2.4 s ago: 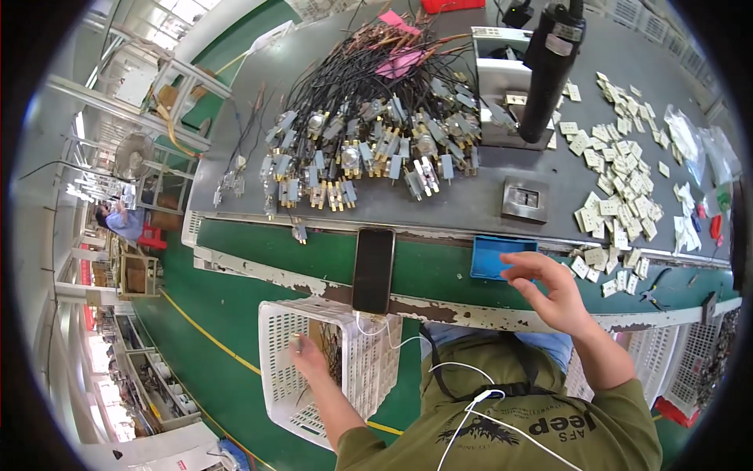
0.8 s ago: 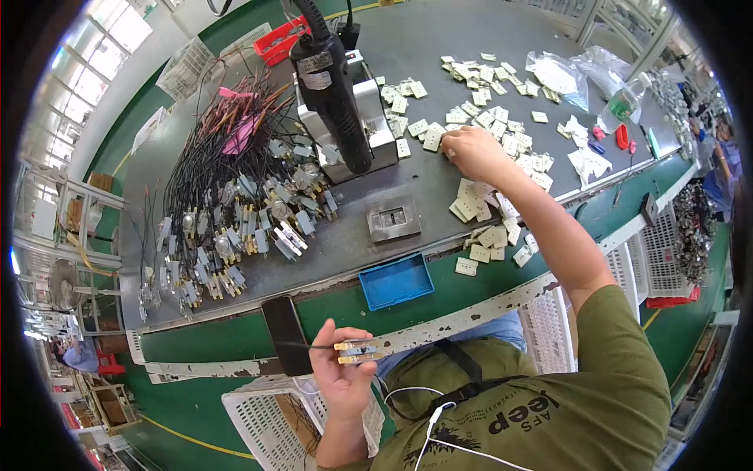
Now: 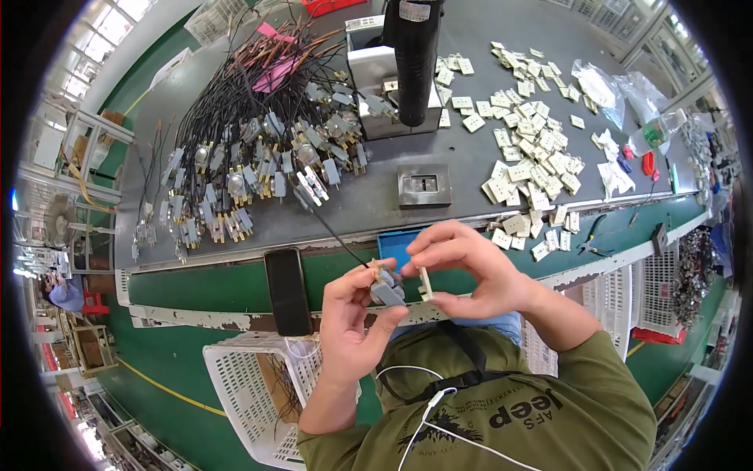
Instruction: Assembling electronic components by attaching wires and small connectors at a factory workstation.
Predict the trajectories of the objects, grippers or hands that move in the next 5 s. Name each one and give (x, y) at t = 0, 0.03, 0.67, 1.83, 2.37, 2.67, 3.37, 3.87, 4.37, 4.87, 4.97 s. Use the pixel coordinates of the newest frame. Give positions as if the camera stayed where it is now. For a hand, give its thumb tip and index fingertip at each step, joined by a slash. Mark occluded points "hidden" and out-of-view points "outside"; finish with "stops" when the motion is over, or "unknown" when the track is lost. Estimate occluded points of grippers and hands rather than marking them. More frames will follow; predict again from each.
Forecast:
grey switch with black wire: (386, 288) (388, 288) (395, 286) (291, 351) (258, 375) hidden hidden hidden hidden hidden hidden
cream plastic cover: (425, 284) (422, 283) (410, 286) (296, 353) hidden hidden hidden hidden hidden hidden hidden
grey switch with black wire: hidden hidden hidden hidden hidden hidden (234, 197) (330, 330) (403, 407) (365, 294) (368, 293)
cream plastic cover: hidden hidden hidden hidden hidden hidden hidden hidden hidden (472, 231) (461, 265)
left hand: (404, 313)/(367, 276) (404, 313)/(369, 274) (408, 308)/(385, 266) (295, 367)/(271, 331) (250, 378)/(251, 371) (233, 366)/(232, 364) (237, 204)/(217, 186) (319, 345)/(335, 300) (400, 424)/(408, 382) (364, 310)/(329, 252) (367, 308)/(339, 255)
right hand: (437, 298)/(418, 255) (434, 301)/(416, 259) (422, 295)/(400, 269) (415, 310)/(392, 297) (439, 284)/(421, 273) (453, 273)/(450, 273) (452, 275)/(447, 264) (486, 213)/(482, 180) (495, 141)/(502, 134) (489, 230)/(469, 223) (475, 256)/(457, 257)

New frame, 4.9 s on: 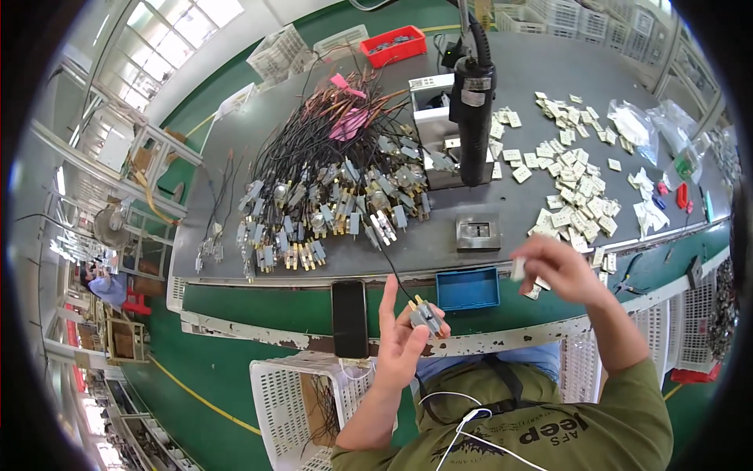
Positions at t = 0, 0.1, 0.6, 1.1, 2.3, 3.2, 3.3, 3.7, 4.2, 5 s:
grey switch with black wire: (425, 317) (427, 317) (435, 315) (445, 312) (443, 307) (451, 305) (451, 305) (454, 303) (450, 300) (425, 326)
cream plastic cover: (518, 268) (506, 296) (477, 292) (468, 307) (465, 299) (465, 307) (466, 307) (467, 305) (459, 301) (427, 333)
left hand: (423, 330)/(397, 280) (425, 329)/(405, 283) (440, 335)/(422, 300) (453, 333)/(431, 297) (450, 329)/(431, 293) (459, 324)/(440, 290) (459, 324)/(440, 290) (461, 323)/(445, 287) (462, 324)/(449, 288) (429, 342)/(419, 296)
right hand: (532, 268)/(516, 261) (519, 289)/(504, 289) (474, 319)/(466, 277) (470, 326)/(467, 291) (477, 319)/(465, 283) (476, 317)/(461, 293) (476, 316)/(461, 292) (476, 317)/(463, 293) (471, 312)/(454, 294) (441, 342)/(432, 309)

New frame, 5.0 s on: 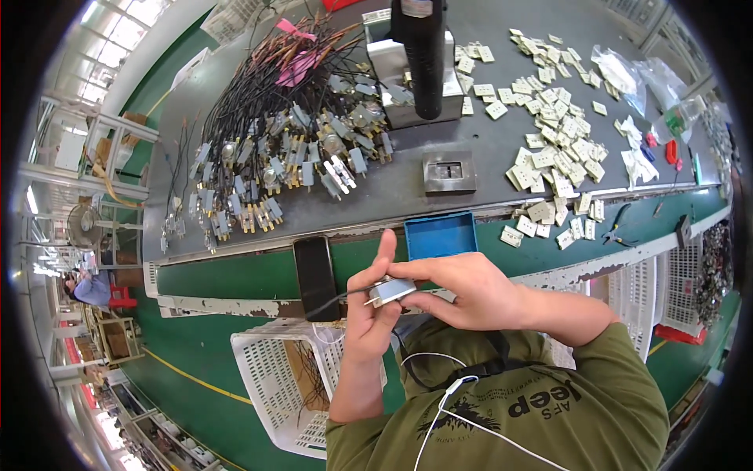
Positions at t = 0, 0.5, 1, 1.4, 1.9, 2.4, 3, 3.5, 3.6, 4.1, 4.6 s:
grey switch with black wire: (391, 291) (241, 336) hidden hidden hidden hidden hidden hidden hidden hidden hidden
grey switch with black wire: hidden hidden hidden (305, 143) (296, 160) (451, 338) (408, 267) (415, 270) (418, 269) (414, 269) (394, 274)
cream plastic cover: hidden hidden hidden hidden hidden hidden (444, 263) (434, 271) (435, 271) (424, 265) (401, 271)
left hand: (398, 309)/(382, 256) (236, 347)/(233, 329) (254, 299)/(239, 293) (352, 151)/(322, 135) (299, 164)/(298, 160) (453, 350)/(411, 306) (408, 287)/(372, 237) (428, 292)/(400, 256) (431, 291)/(402, 256) (434, 288)/(407, 254) (417, 280)/(391, 257)
right hand: (412, 307)/(397, 271) (459, 262)/(438, 236) (479, 248)/(466, 229) (461, 262)/(449, 245) (525, 155)/(521, 131) (533, 116)/(535, 103) (457, 279)/(434, 238) (447, 276)/(422, 254) (448, 275)/(423, 253) (446, 271)/(423, 262) (437, 284)/(401, 277)

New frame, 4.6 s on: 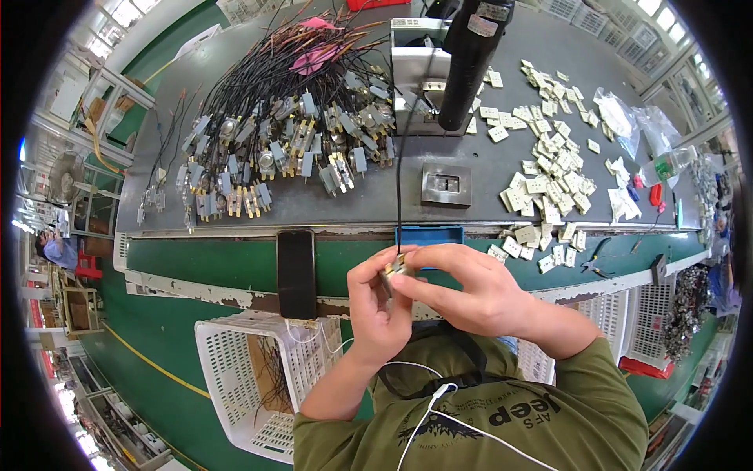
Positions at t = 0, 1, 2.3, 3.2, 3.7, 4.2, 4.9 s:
grey switch with black wire: (392, 274) (236, 362) hidden hidden hidden hidden hidden
grey switch with black wire: hidden hidden (233, 293) (396, 272) (400, 271) (413, 274) (420, 274)
cream plastic cover: hidden hidden hidden (449, 260) (421, 259) (434, 276) (432, 274)
left hand: (412, 283)/(390, 257) (227, 365)/(228, 355) (247, 288)/(226, 278) (410, 298)/(381, 252) (418, 296)/(388, 249) (435, 301)/(402, 254) (443, 301)/(413, 254)
right hand: (432, 289)/(403, 276) (458, 264)/(442, 251) (531, 192)/(532, 168) (466, 263)/(451, 231) (436, 277)/(421, 239) (444, 286)/(427, 253) (442, 283)/(429, 259)

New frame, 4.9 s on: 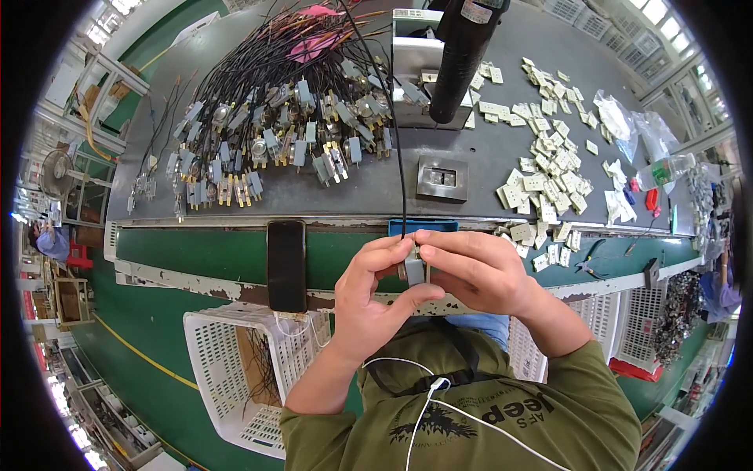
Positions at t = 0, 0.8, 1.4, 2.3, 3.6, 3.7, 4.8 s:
grey switch with black wire: (413, 268) (282, 303) (238, 343) hidden hidden hidden hidden
cream plastic cover: (426, 270) (287, 309) hidden hidden hidden hidden hidden
grey switch with black wire: hidden hidden hidden (268, 142) (271, 442) (275, 443) (402, 276)
cream plastic cover: hidden hidden (524, 115) (460, 215) (458, 240) (457, 241) (420, 278)
left hand: (436, 297)/(407, 248) (283, 325)/(260, 289) (227, 348)/(231, 340) (281, 141)/(258, 141) outside/(260, 426) outside/(271, 432) (417, 302)/(395, 261)
right hand: (435, 278)/(424, 254) (464, 256)/(450, 234) (517, 119)/(512, 100) (467, 234)/(462, 196) (457, 268)/(454, 219) (457, 269)/(454, 220) (429, 285)/(419, 254)

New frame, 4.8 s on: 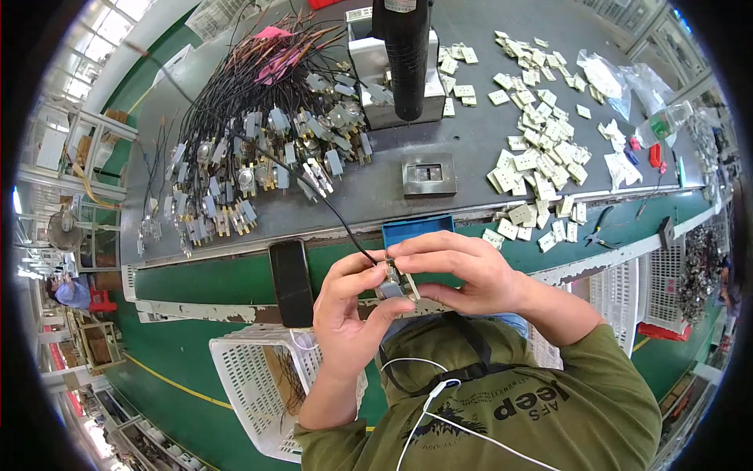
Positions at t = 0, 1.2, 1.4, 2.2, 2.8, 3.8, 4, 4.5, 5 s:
grey switch with black wire: (391, 285) (383, 269) (358, 283) (259, 329) hidden hidden hidden hidden hidden
cream plastic cover: (409, 285) (387, 272) (360, 289) (263, 334) hidden hidden hidden hidden hidden
grey switch with black wire: hidden hidden hidden hidden hidden hidden (292, 179) (322, 230) (379, 332)
wired switch with brass terminals: hidden hidden hidden hidden hidden (289, 144) (289, 144) (332, 192) (359, 282)
left hand: (412, 307)/(380, 272) (410, 292)/(375, 257) (368, 295)/(351, 270) (270, 333)/(229, 327) (254, 360)/(254, 360) (293, 210)/(300, 189) (303, 163)/(282, 155) (287, 218)/(309, 200) (352, 313)/(362, 276)
right hand: (423, 288)/(400, 263) (418, 288)/(386, 282) (409, 296)/(380, 279) (430, 293)/(401, 278) (456, 255)/(440, 244) (471, 240)/(458, 226) (467, 233)/(454, 219) (468, 238)/(455, 225) (500, 175)/(495, 149)

